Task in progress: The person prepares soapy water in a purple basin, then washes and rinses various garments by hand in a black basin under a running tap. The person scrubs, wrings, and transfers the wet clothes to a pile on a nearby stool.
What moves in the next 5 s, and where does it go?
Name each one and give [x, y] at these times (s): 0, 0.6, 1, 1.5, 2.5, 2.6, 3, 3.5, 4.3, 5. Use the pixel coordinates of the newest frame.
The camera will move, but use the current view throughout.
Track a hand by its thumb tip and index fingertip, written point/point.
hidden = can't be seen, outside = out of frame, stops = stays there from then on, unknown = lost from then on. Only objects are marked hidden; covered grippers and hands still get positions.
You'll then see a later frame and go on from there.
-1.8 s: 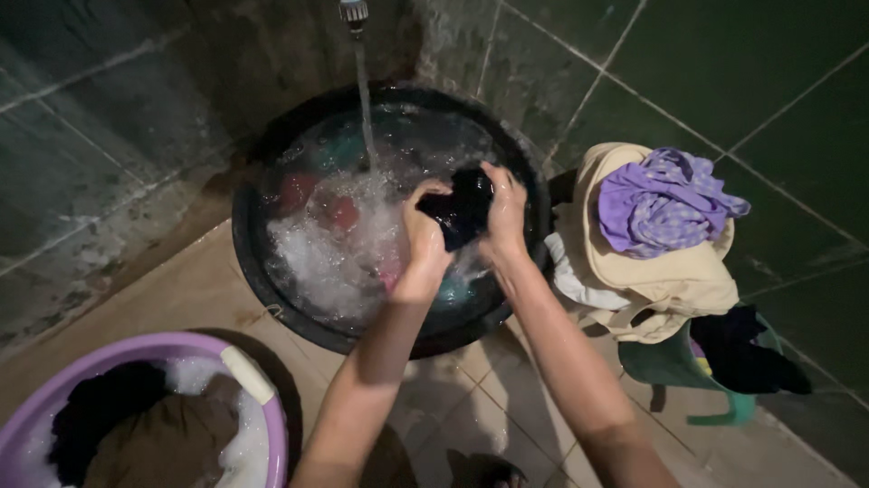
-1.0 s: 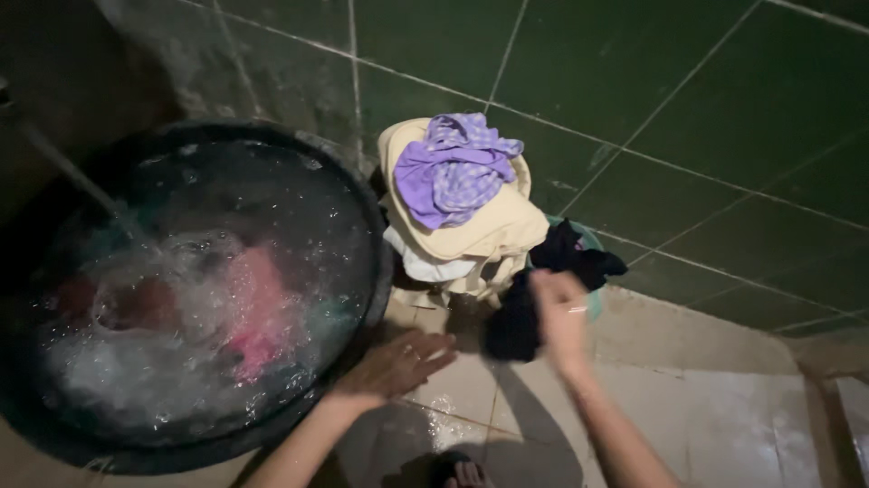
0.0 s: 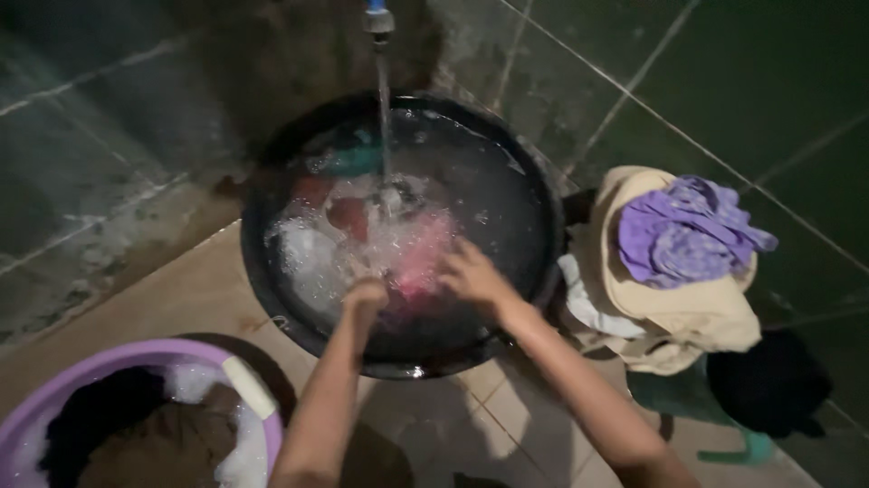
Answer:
small pink garment: [414, 275] [431, 267] [472, 204] [463, 233] [584, 387] [599, 390] [787, 378] stops
pink garment: [429, 233] [429, 233] [429, 233] [429, 233] [383, 251] [376, 248] [444, 219] [421, 261] [456, 215] [468, 238]
left hand: [399, 282]/[378, 250] [388, 296]/[369, 235] [451, 209]/[434, 175] [444, 207]/[447, 197] [386, 262]/[373, 263] [383, 259]/[373, 260] [441, 182]/[448, 173] [408, 231]/[399, 218] [446, 180]/[440, 173] [455, 216]/[462, 230]
right hand: [441, 279]/[439, 252] [437, 242]/[429, 239] [511, 196]/[499, 163] [495, 196]/[466, 203] [568, 351]/[580, 347] [583, 348]/[595, 342] [815, 344]/outside [459, 279]/[447, 258] [491, 194]/[447, 192] [476, 213]/[471, 228]

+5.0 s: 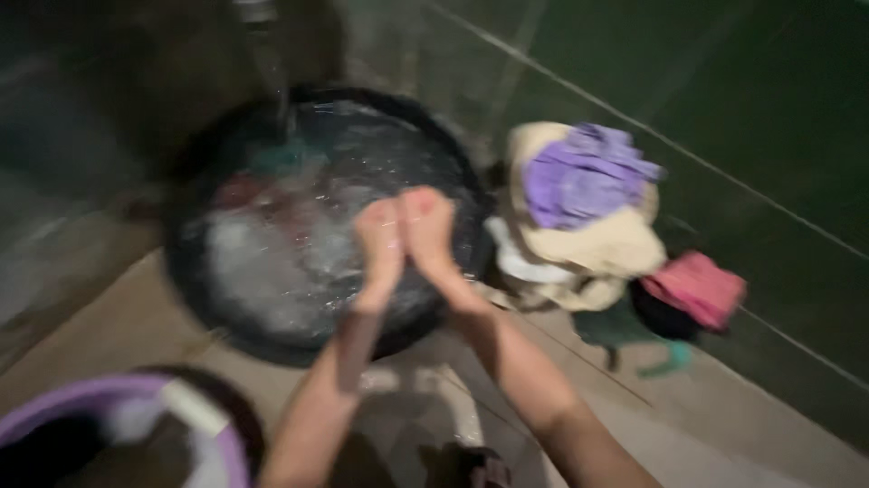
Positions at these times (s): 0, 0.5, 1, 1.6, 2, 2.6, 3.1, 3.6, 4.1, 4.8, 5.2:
pink garment: [405, 217] [716, 281] [666, 259] stops
grey-beige bra: hidden hidden hidden hidden [332, 243] [344, 273] [314, 200] [347, 192] [377, 187] [358, 203] [382, 195]
left hand: [388, 199]/[399, 211] [420, 217]/[439, 236] [334, 249]/[311, 243] [330, 286]/[313, 261] [320, 275]/[313, 262] [389, 305]/[386, 293] [295, 214]/[341, 202] [305, 178]/[309, 173] [375, 181]/[360, 159] [324, 169]/[344, 177] [350, 158]/[367, 178]
right hand: [403, 190]/[403, 206] [759, 227]/[736, 237] [670, 224]/[735, 206] [344, 242]/[330, 218] [365, 240]/[358, 226] [343, 276]/[361, 268] [284, 150]/[303, 173] [386, 157]/[379, 169] [420, 160]/[388, 160] [353, 190]/[369, 191] [368, 198]/[401, 185]

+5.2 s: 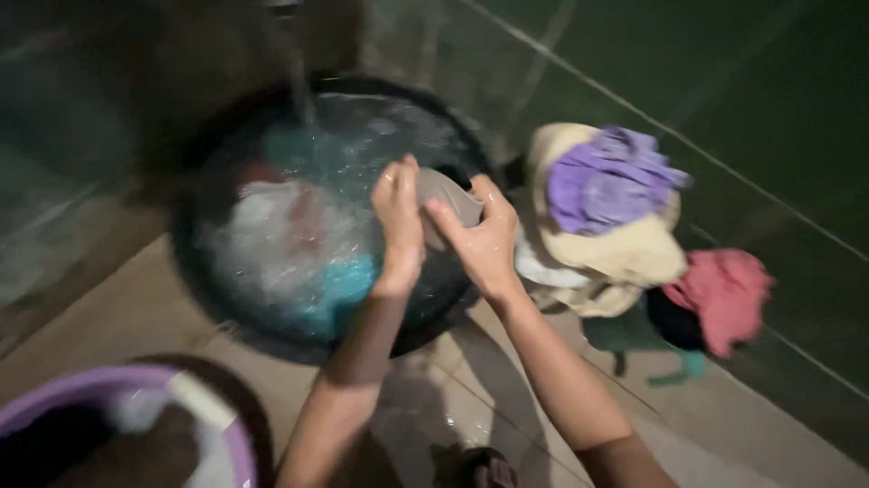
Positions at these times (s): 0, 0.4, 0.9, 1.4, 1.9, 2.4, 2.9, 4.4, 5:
grey-beige bra: [447, 206] [853, 222] [773, 318] [758, 319] stops
turquoise garment: [342, 289] [342, 289] [342, 289] [342, 289] [362, 296] [393, 186] [410, 211] [310, 206] [483, 247]
left hand: [408, 161]/[420, 182] [765, 221]/[730, 158] [726, 281]/[749, 248] [499, 189]/[500, 174] [353, 309]/[334, 272] [391, 269]/[377, 219] [432, 224]/[423, 186] [277, 192]/[300, 187] [445, 219]/[468, 218]
right hand: [429, 206]/[462, 196] [864, 225]/outside [776, 310]/[800, 334] [577, 246]/[590, 221] [387, 319]/[377, 306] [426, 170]/[418, 131] [421, 190]/[389, 203] unknown

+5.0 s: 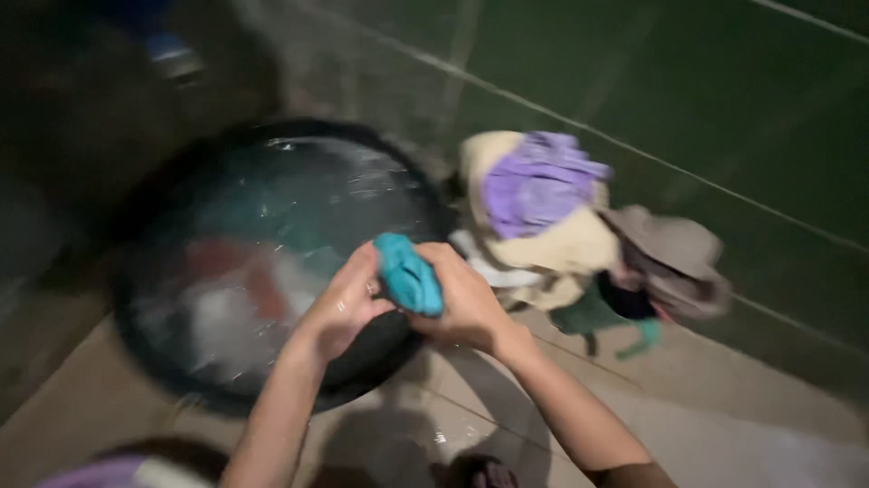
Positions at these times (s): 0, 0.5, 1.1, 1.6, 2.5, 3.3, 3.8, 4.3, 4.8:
turquoise garment: [407, 274] [690, 231] [618, 235] stops
white garment: [301, 282] [301, 282] [301, 282] [295, 301] [333, 248] [342, 313] [553, 252] [660, 249] [671, 240]
left hand: [371, 254]/[397, 247] [481, 256]/[484, 242] [260, 291]/[240, 293] [297, 324]/[252, 313] [300, 255]/[288, 190] [359, 275]/[370, 278] [426, 248]/[439, 241] [370, 245]/[371, 244] [312, 344]/[270, 316]
right hand: [410, 320]/[410, 246] [665, 266]/[709, 224] [411, 257]/[408, 232] [333, 326]/[327, 322] [385, 205]/[372, 210] [334, 316]/[340, 311] [543, 238]/[560, 220] [684, 219]/[724, 234] [364, 281]/[349, 264]

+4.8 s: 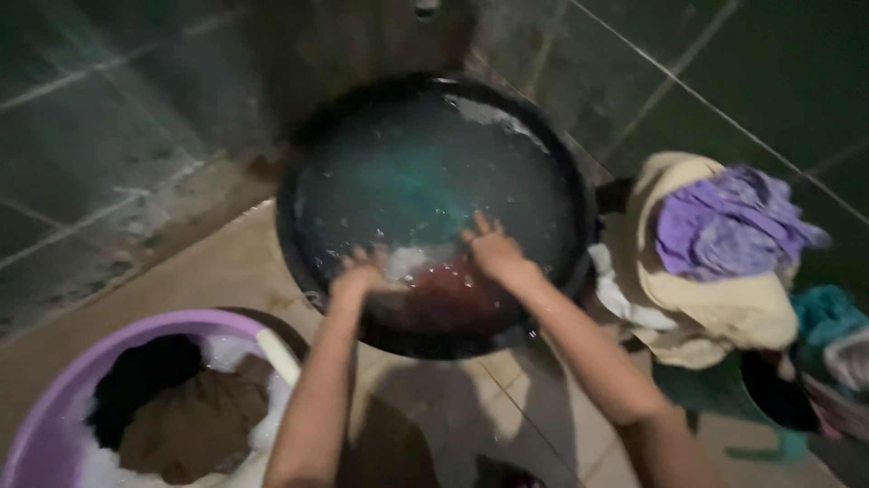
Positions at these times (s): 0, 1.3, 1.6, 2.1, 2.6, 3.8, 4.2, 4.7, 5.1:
red and teal clothes bundle: [445, 289] [493, 204] [491, 216] [465, 210] [470, 232] [734, 193] stops
large black basin: [436, 217] [436, 217] [436, 217] [436, 217] [436, 217] [436, 217] [436, 217] [421, 213] [417, 214]
left hand: [402, 291]/[375, 249] [448, 206]/[454, 203] [461, 230]/[460, 188] [434, 182]/[443, 165] [440, 198]/[464, 192] [660, 174]/[647, 134] [595, 197]/[596, 157] [319, 269]/[310, 256] [364, 328]/[320, 308]
right hand: [474, 254]/[466, 231] [535, 162]/[518, 154] [527, 178]/[514, 172] [520, 192]/[474, 195] [488, 200]/[497, 195] [762, 195]/[783, 197] [776, 203]/[828, 206] [463, 343]/[471, 319] [497, 346]/[467, 305]

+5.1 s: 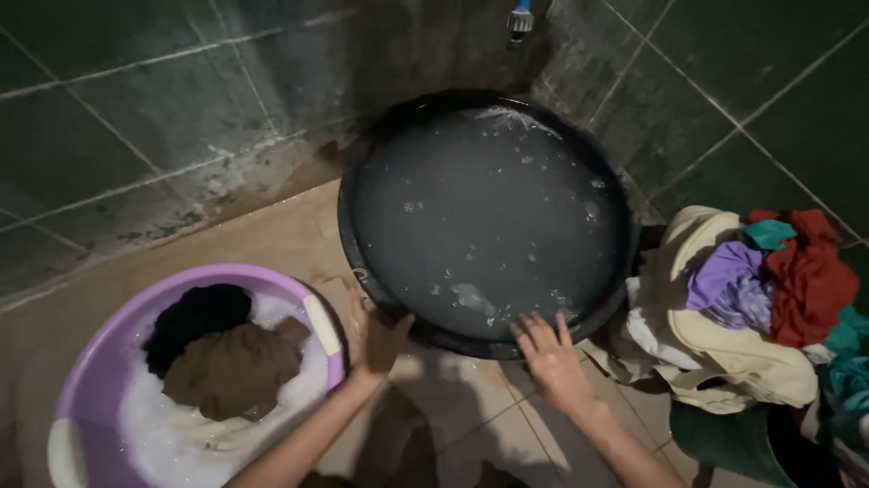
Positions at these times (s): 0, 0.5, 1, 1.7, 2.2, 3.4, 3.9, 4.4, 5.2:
large black basin: [487, 225] [485, 229] [487, 228] [485, 243] [476, 248] [466, 241] [465, 232] [459, 220] [493, 200]
left hand: [412, 319]/[376, 290] [409, 305]/[401, 295] [401, 297]/[395, 284] [334, 258]/[349, 287] [320, 257]/[327, 276] [319, 216]/[315, 228] [315, 187]/[315, 200] [306, 155]/[311, 172] [363, 98]/[372, 124]
right hand: [535, 368]/[515, 322] [548, 360]/[541, 346] [539, 367]/[530, 343] [538, 383]/[523, 359] [546, 376]/[517, 350] [555, 333]/[517, 305] [556, 298]/[519, 264] [557, 273]/[529, 235] [599, 203]/[583, 154]

